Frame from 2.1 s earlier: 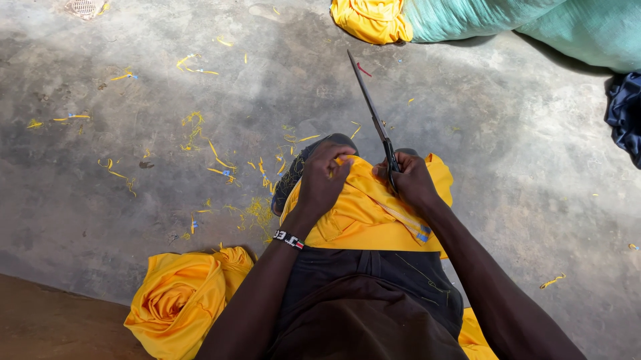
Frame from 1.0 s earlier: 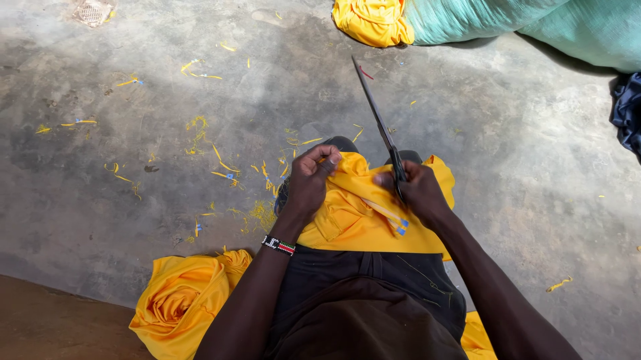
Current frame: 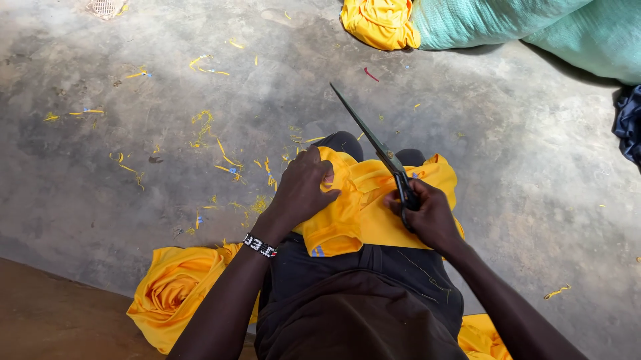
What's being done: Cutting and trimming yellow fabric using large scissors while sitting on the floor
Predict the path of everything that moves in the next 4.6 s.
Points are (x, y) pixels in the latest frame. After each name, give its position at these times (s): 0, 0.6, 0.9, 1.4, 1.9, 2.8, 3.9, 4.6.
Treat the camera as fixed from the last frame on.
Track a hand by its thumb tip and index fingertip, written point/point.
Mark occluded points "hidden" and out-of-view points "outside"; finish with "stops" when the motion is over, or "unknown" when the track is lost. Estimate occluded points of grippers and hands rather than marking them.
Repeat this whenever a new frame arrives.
large black-handled scissors: (388, 160) (421, 221) (412, 233) (406, 227) (406, 229) (383, 220) (368, 208) (352, 199)
yellow shirt with blue stripes: (369, 205) (372, 201) (370, 207) (369, 203) (373, 206) (362, 204) (356, 206) (354, 194)
left hand: (338, 189)/(329, 180) (338, 166)/(333, 180) (339, 169)/(319, 190) (324, 166)/(318, 167) (329, 173)/(329, 165) (310, 162)/(312, 161) (296, 152)/(301, 152) (292, 149)/(297, 149)
right hand: (390, 204)/(398, 203) (444, 269)/(456, 270) (440, 274)/(451, 279) (423, 266)/(434, 275) (425, 261)/(434, 275) (409, 241)/(417, 259) (386, 234)/(398, 249) (368, 221)/(381, 238)

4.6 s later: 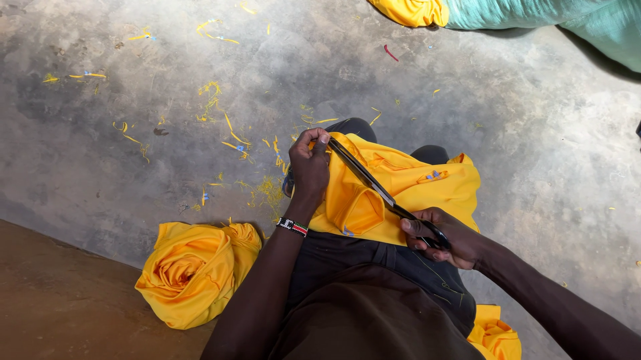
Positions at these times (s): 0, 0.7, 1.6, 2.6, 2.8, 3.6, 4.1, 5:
large black-handled scissors: (387, 197) (398, 205) (398, 203) (380, 197) (376, 193) (373, 259) (376, 266) (376, 266)
yellow shirt with blue stripes: (386, 190) (387, 192) (372, 191) (372, 191) (372, 191) (386, 182) (383, 194) (392, 184)
left hand: (324, 137)/(329, 138) (320, 136)/(325, 136) (245, 143)/(245, 140) (247, 142)/(252, 141) (244, 146)/(249, 144) (344, 139)/(348, 143) (291, 133)/(274, 115) (301, 111)/(296, 92)
right hand: (403, 223)/(415, 240) (417, 231)/(425, 248) (419, 227)/(427, 245) (389, 213)/(404, 227) (384, 215)/(401, 224) (428, 280)/(419, 273) (364, 153)/(370, 152) (448, 172)/(475, 157)

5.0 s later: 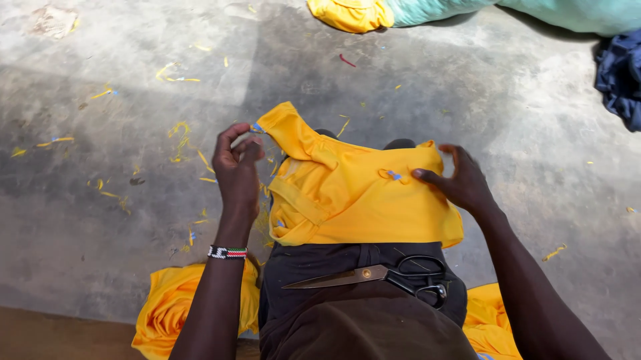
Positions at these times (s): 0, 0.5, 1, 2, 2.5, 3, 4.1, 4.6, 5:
yellow shirt with blue stripes: (363, 195) (353, 193) (365, 193) (380, 167) (424, 115) (397, 192) (353, 201) (370, 191) (589, 132)
left hand: (256, 144)/(248, 127) (413, 207)/(403, 189) (437, 185)/(425, 184) (552, 236)/(530, 229) (461, 277)/(463, 271) (385, 243)/(394, 240) (232, 231)/(221, 222) (335, 178)/(345, 153) (338, 167)/(342, 162)
right hand: (416, 172)/(441, 151) (432, 190)/(436, 181) (456, 189)/(462, 192) (351, 192)/(353, 187) (412, 233)/(408, 226) (448, 216)/(437, 206) (507, 228)/(507, 215) (356, 214)/(355, 214) (533, 215)/(526, 212)

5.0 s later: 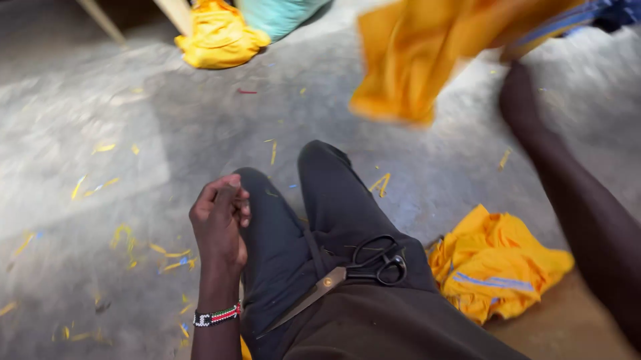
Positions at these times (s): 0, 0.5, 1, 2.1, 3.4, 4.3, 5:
yellow shirt with blue stripes: (441, 45) (532, 264) outside hidden hidden hidden hidden
yellow shirt: hidden hidden hidden hidden outside (45, 332) (224, 195)
left hand: (230, 183)/(235, 176) (286, 195)/(287, 191) (290, 202)/(292, 198) outside outside (100, 217)/(24, 209) (37, 252)/(41, 244)
right hand: (431, 136)/(427, 136) outside outside (210, 233)/(201, 229) (194, 304)/(194, 295) (209, 205)/(205, 190) (295, 133)/(283, 130)

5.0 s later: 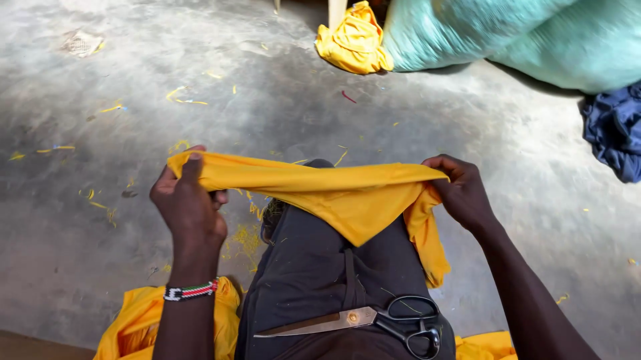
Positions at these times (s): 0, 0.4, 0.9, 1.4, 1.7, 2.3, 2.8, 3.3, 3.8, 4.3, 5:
large black-handled scissors: (355, 318) (355, 318) (355, 318) (355, 318) (353, 290) (405, 264) (413, 224) (395, 221) (339, 179) (283, 174) (360, 133)
yellow shirt: (346, 195) (365, 206) (342, 205) (363, 206) (368, 192) (369, 203) (375, 202) (371, 202) (355, 216) (378, 211) (355, 213)
left hand: (191, 154)/(193, 149) (219, 176)/(219, 167) (258, 204)/(255, 189) (329, 220)/(324, 223) (324, 203)/(323, 203) (319, 210)/(320, 210) (325, 208)/(325, 207) (325, 209)/(325, 207) (252, 218)/(234, 207) (268, 200)/(265, 210) (284, 209)/(281, 215)
right hand: (429, 179)/(420, 170) (457, 169)/(447, 163) (386, 200)/(388, 177) (407, 303)/(401, 299) (423, 334)/(396, 303) (439, 330)/(449, 283) (432, 285)/(461, 258) (412, 275)/(441, 252) (352, 241)/(373, 222) (299, 227)/(310, 210) (365, 185)/(376, 176)

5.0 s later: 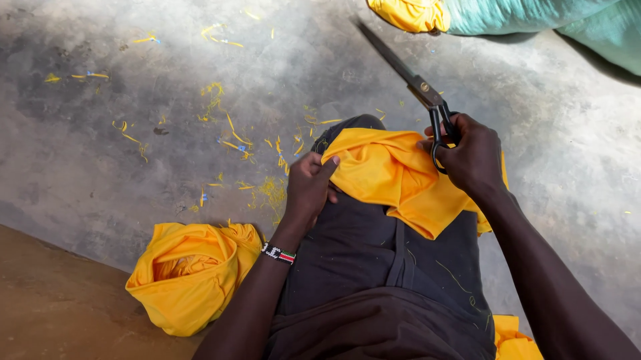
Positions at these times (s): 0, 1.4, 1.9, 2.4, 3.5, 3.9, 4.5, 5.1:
large black-handled scissors: (424, 89) (451, 207) (439, 206) (421, 167) (589, 162) (437, 176) (440, 170) (456, 191)
yellow shirt: (406, 175) (414, 180) (412, 180) (405, 181) (429, 170) (401, 175) (407, 173) (418, 173)
left hand: (336, 160)/(330, 166) (340, 191)/(342, 193) (327, 189)/(329, 191) (294, 180)/(283, 165) (346, 127)/(347, 119) (289, 193)/(293, 168) (375, 178)/(374, 183) (358, 163)/(357, 164)
right hand: (425, 146)/(439, 138) (479, 257)/(507, 239) (470, 245)/(487, 234) (459, 208)/(466, 204) (556, 224)/(569, 213) (451, 229)/(454, 213) (451, 225)/(450, 210) (462, 244)/(499, 239)

